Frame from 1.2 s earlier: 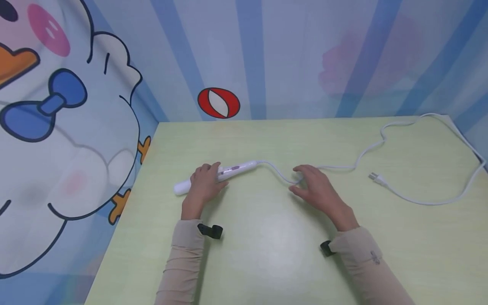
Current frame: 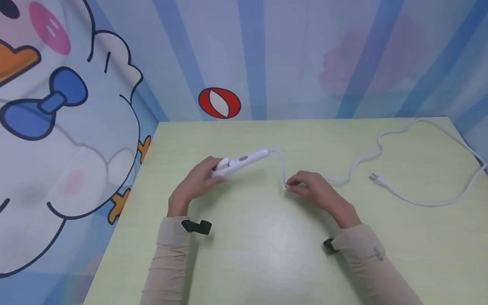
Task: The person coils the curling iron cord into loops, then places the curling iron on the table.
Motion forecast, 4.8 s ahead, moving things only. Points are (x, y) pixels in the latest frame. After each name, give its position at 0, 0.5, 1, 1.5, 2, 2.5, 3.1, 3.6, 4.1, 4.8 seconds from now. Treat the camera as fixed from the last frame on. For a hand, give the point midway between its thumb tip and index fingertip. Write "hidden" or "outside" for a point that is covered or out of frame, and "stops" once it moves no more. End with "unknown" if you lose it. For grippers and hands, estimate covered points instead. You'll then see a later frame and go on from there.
white curling iron with cord: (227, 168) (247, 174) (260, 188) (259, 181) (249, 160) (249, 157) (249, 172) (257, 181) (255, 180) (248, 160)
left hand: (227, 170) (244, 176) (254, 189) (252, 182) (246, 164) (245, 161) (246, 172) (251, 181) (250, 179) (246, 161)
right hand: (283, 186) (286, 183) (292, 171) (294, 159) (288, 156) (287, 167) (298, 169) (296, 159) (296, 152) (288, 153)

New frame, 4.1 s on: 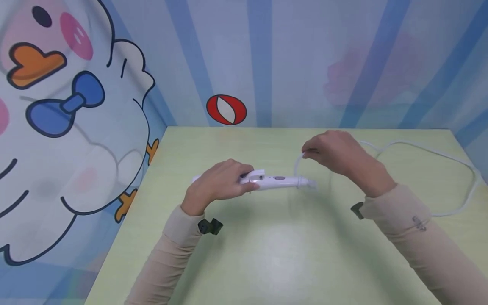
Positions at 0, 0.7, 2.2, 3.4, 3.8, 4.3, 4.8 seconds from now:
white curling iron with cord: (259, 182) (252, 164) (259, 182) (258, 173) (253, 162) (255, 163) (260, 168)
left hand: (254, 182) (250, 165) (254, 181) (255, 176) (250, 165) (252, 164) (258, 169)
right hand: (299, 157) (291, 158) (294, 171) (296, 155) (290, 158) (287, 162) (287, 166)

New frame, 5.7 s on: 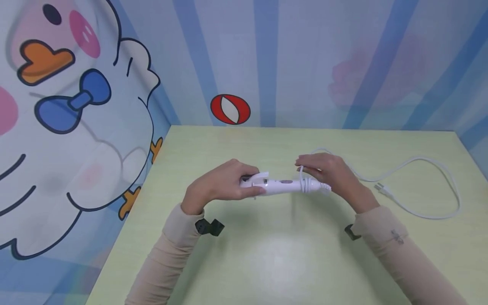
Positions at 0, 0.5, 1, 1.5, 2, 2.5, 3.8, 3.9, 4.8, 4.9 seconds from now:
white curling iron with cord: (265, 186) (266, 189) (260, 173) (258, 157) (261, 156) (268, 168) (272, 189) (272, 187) (266, 165) (265, 163)
left hand: (258, 187) (259, 190) (257, 175) (255, 160) (259, 158) (266, 169) (268, 191) (269, 189) (265, 167) (264, 166)
right hand: (295, 167) (297, 157) (294, 157) (292, 157) (295, 164) (300, 167) (300, 162) (301, 161) (294, 166) (294, 166)

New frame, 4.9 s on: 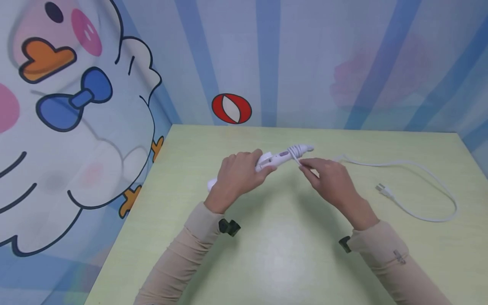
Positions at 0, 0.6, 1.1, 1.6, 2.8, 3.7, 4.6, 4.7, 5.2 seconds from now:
white curling iron with cord: (265, 164) (269, 166) (269, 178) (269, 193) (270, 182) (267, 163) (272, 186) (272, 189) (272, 202)
left hand: (264, 166) (268, 170) (267, 180) (267, 193) (268, 185) (265, 166) (272, 186) (273, 189) (274, 199)
right hand: (295, 167) (296, 172) (293, 173) (288, 177) (294, 166) (293, 172) (289, 171) stops

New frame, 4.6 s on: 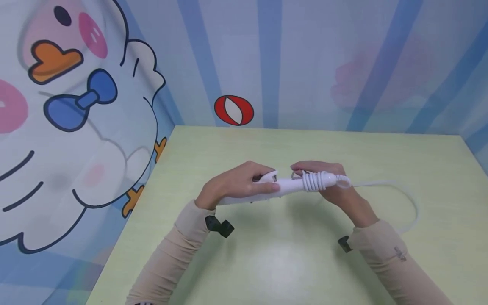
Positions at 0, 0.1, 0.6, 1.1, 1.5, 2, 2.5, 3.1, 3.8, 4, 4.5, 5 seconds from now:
white curling iron with cord: (273, 186) (273, 189) (274, 203) (271, 195) (269, 183) (265, 164) (271, 170) (276, 185) (276, 191) (276, 188) (267, 173) (265, 161)
left hand: (274, 187) (274, 189) (275, 200) (268, 195) (266, 184) (263, 167) (271, 171) (276, 190) (273, 194) (273, 191) (266, 176) (265, 167)
right hand: (291, 171) (290, 171) (288, 169) (299, 170) (296, 171) (293, 176) (294, 175) (300, 172) (302, 168) (299, 169) (293, 168) (293, 177)

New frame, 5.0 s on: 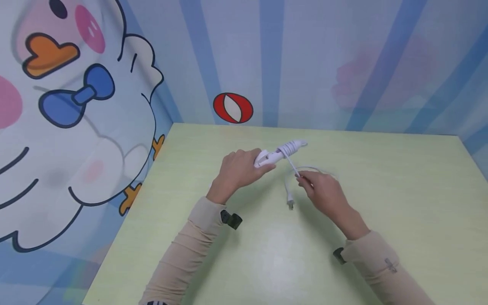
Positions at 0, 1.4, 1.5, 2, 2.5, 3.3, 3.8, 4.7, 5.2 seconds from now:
white curling iron with cord: (265, 160) (275, 204) (274, 204) (276, 201) (271, 179) (273, 172) (281, 184) (282, 202) (275, 181)
left hand: (265, 165) (276, 205) (275, 206) (274, 205) (270, 182) (274, 175) (281, 187) (280, 204) (274, 184)

